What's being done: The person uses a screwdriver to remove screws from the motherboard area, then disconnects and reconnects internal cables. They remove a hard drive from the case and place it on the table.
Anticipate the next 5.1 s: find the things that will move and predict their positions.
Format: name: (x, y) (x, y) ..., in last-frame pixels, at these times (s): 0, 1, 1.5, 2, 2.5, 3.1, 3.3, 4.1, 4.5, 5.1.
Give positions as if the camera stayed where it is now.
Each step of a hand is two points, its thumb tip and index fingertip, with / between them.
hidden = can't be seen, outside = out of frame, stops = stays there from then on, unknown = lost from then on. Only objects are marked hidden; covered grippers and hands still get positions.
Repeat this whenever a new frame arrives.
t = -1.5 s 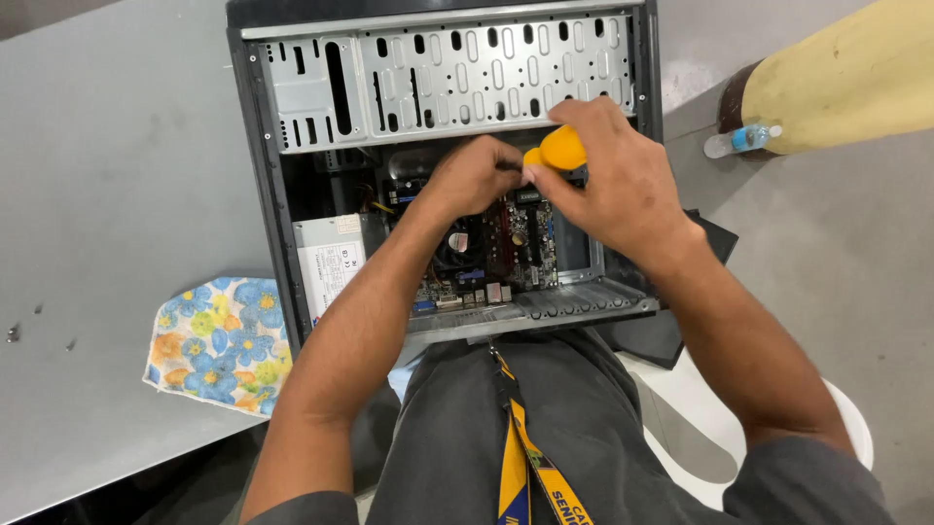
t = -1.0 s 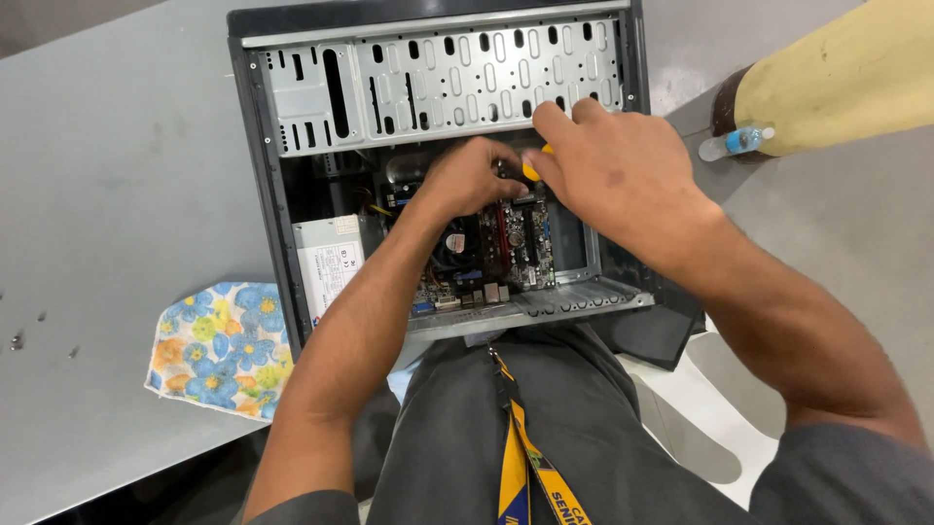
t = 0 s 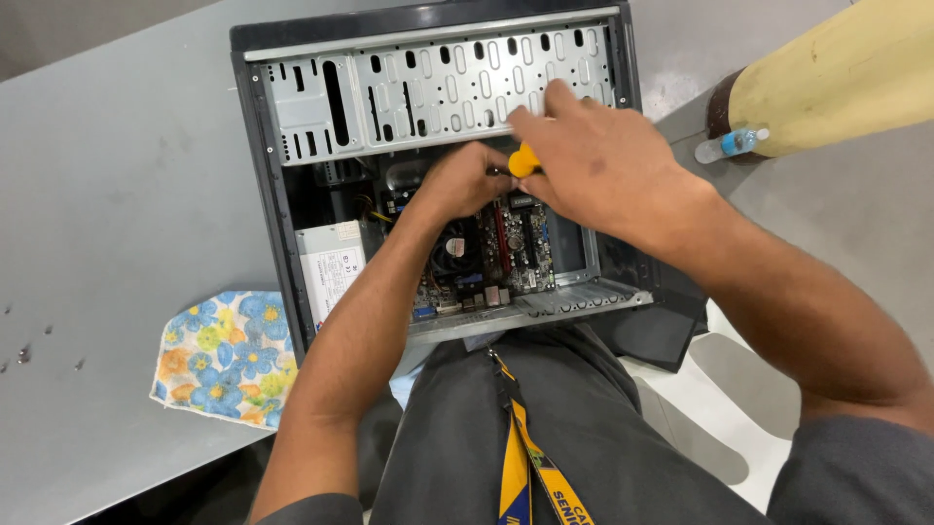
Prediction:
large yellow-handled screwdriver: (522, 163) (529, 164) (525, 171) (668, 148) (701, 151) (686, 163) (687, 173) (457, 158) (367, 148) (329, 156)
small metal screw: hidden hidden hidden hidden (448, 224) (448, 228) (444, 224) (366, 254) hidden hidden
left hand: (517, 185)/(522, 187) (487, 191)/(483, 189) (459, 185)/(486, 157) (443, 194)/(460, 199) (442, 227)/(465, 215) (443, 231)/(465, 215) (438, 229)/(461, 214) (281, 218)/(293, 209) (316, 226)/(321, 216) (313, 222)/(321, 215)
right hand: (531, 183)/(530, 136) (555, 162)/(553, 154) (524, 184)/(514, 155) (688, 154)/(734, 88) (756, 144)/(812, 79) (739, 163)/(799, 96) (736, 187)/(813, 117) (467, 151)/(476, 79) (377, 156)/(357, 92) (337, 174)/(308, 126)

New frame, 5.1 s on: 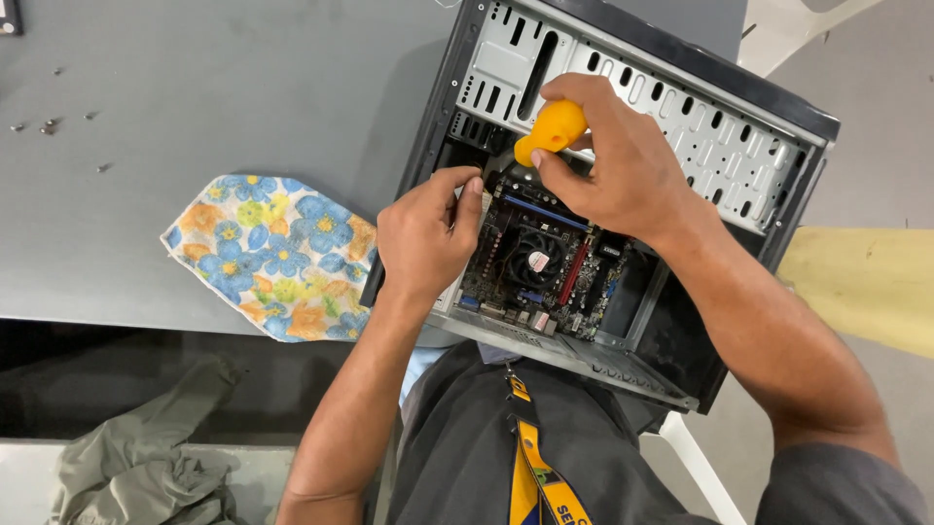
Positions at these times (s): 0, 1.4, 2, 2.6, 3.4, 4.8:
large yellow-handled screwdriver: (543, 137) (532, 149) (518, 176) (520, 165) (512, 174) hidden
left hand: (473, 183)/(477, 178) (491, 183)/(484, 165) (525, 188)/(512, 168) (510, 173)/(504, 170) (495, 175)/(492, 176) (529, 184)/(510, 185)
right hand: (537, 157)/(546, 99) (505, 166)/(542, 130) (508, 144)/(538, 125) (526, 167)/(544, 141) (509, 196)/(487, 137) (512, 166)/(543, 166)

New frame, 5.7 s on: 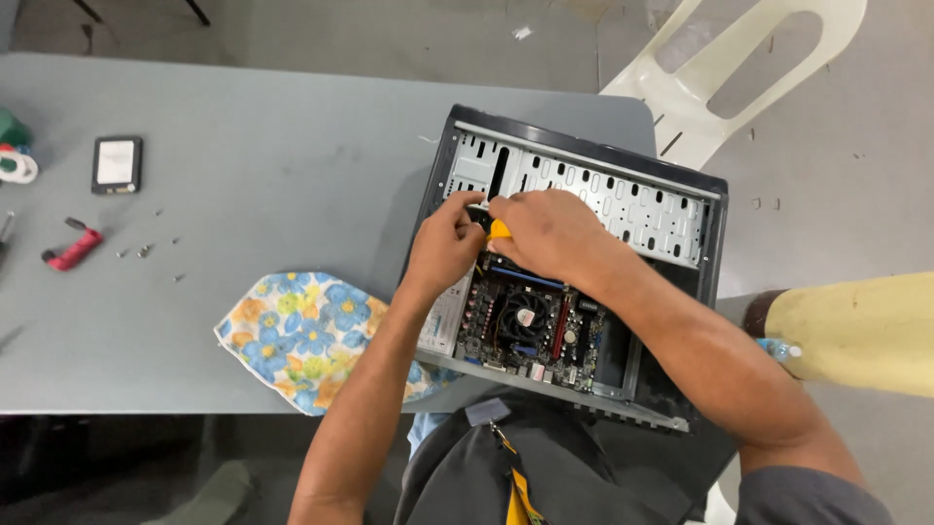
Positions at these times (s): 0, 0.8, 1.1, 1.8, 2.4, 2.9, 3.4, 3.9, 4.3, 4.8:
large yellow-handled screwdriver: (499, 229) (499, 226) (596, 262) (674, 350) (656, 343) (647, 341) (642, 339) (656, 337) (651, 336) (524, 311)
small metal screw: hidden hidden hidden (459, 309) (443, 312) (430, 309) (432, 309) (446, 312) (485, 312) hidden
left hand: (472, 230)/(482, 199) (420, 261)/(424, 266) (417, 267)/(433, 264) (447, 280)/(439, 303) (437, 310)/(435, 296) (421, 315)/(425, 304) (424, 312)/(424, 305) (445, 319)/(436, 308) (433, 268)/(429, 244) (442, 270)/(435, 252)
right hand: (496, 243)/(502, 226) (481, 247)/(489, 219) (586, 267)/(596, 242) (723, 362)/(731, 327) (718, 362)/(716, 318) (709, 358)/(709, 318) (699, 358)/(699, 318) (693, 334)/(796, 325) (673, 346)/(682, 328) (511, 320)/(540, 289)

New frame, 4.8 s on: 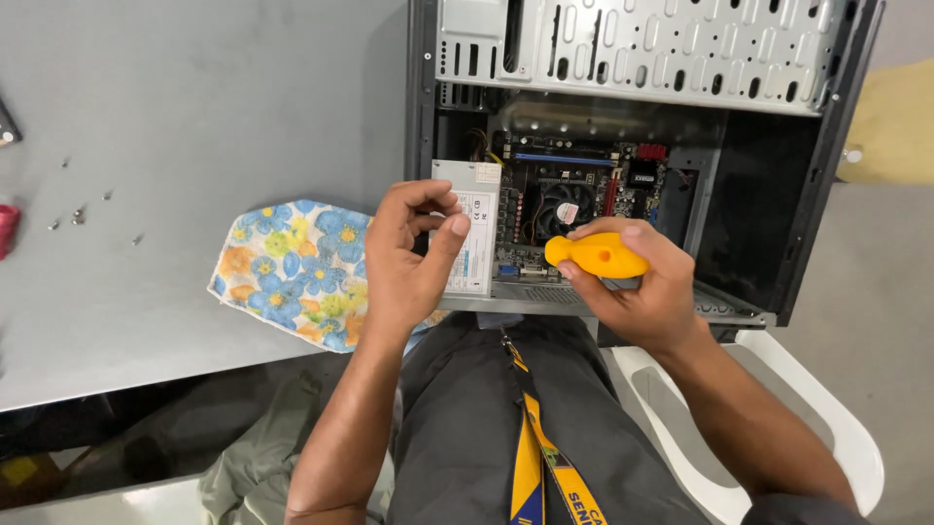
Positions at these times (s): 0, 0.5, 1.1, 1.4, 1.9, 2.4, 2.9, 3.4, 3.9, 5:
large yellow-handled screwdriver: (584, 254) (558, 256) (537, 277) (539, 268) (522, 270) (530, 275) hidden hidden hidden hidden
left hand: (461, 219)/(445, 188) (457, 218)/(448, 192) (534, 289)/(550, 260) (526, 291)/(534, 272) (515, 307)/(537, 255) (523, 311)/(533, 280) (519, 302)/(527, 272) (520, 305)/(534, 282) (520, 308)/(542, 246) (512, 277)/(510, 266)
right hand: (565, 264)/(607, 224) (542, 262)/(586, 231) (532, 314)/(525, 257) (498, 299)/(537, 279) (537, 289)/(525, 276) (535, 302)/(531, 276) (505, 295)/(545, 279) (514, 308)/(526, 297) (521, 305)/(519, 281) (516, 301)/(521, 271)

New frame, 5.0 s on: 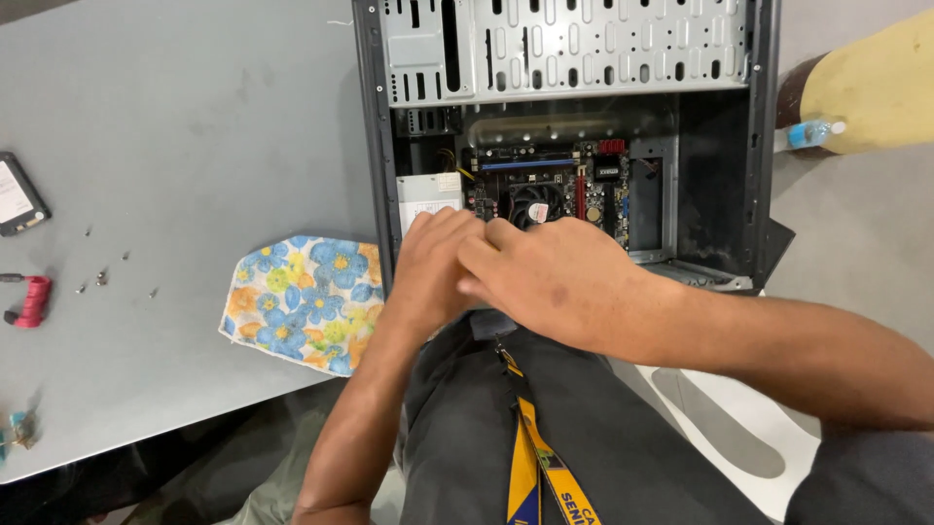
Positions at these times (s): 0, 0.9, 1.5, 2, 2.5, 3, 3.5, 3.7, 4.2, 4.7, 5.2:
large yellow-handled screwdriver: hidden (490, 275) hidden hidden hidden hidden hidden hidden hidden (495, 244) (490, 263)
left hand: (487, 269)/(480, 257) (480, 290)/(516, 233) (481, 280)/(506, 235) (489, 283)/(504, 250) (483, 284)/(502, 235) (492, 286)/(503, 246) (489, 286)/(499, 246) (487, 287)/(493, 255) (487, 285)/(497, 253) (497, 278)/(474, 259) (490, 278)/(493, 242)
right hand: (479, 280)/(481, 252) (493, 287)/(468, 283) (489, 276)/(474, 276) (481, 282)/(481, 260) (474, 289)/(468, 277) (481, 290)/(465, 265) (490, 279)/(464, 270) (468, 286)/(480, 257) (491, 278)/(476, 276) (509, 282)/(490, 286) (463, 272)/(468, 225)

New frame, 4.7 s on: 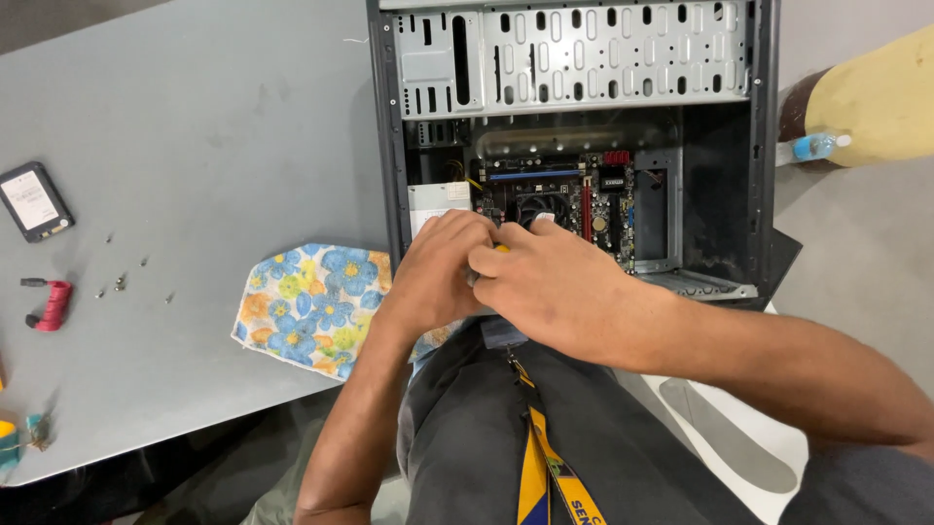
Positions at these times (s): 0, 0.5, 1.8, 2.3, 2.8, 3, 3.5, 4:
large yellow-handled screwdriver: (501, 249) (496, 268) (728, 267) (265, 236) (298, 245) stops
left hand: (503, 284)/(480, 265) (495, 283)/(499, 249) (526, 312)/(483, 319) (300, 310)/(320, 329) (352, 313)/(324, 317) (384, 309)/(356, 305) (546, 318)/(539, 301) (546, 312)/(537, 302)
right hand: (514, 287)/(495, 291) (470, 276)/(475, 231) (819, 280)/outside (692, 255)/(698, 235) (793, 228)/(806, 216) (724, 226)/(776, 176) (590, 189)/(592, 169) (541, 130)/(559, 125)

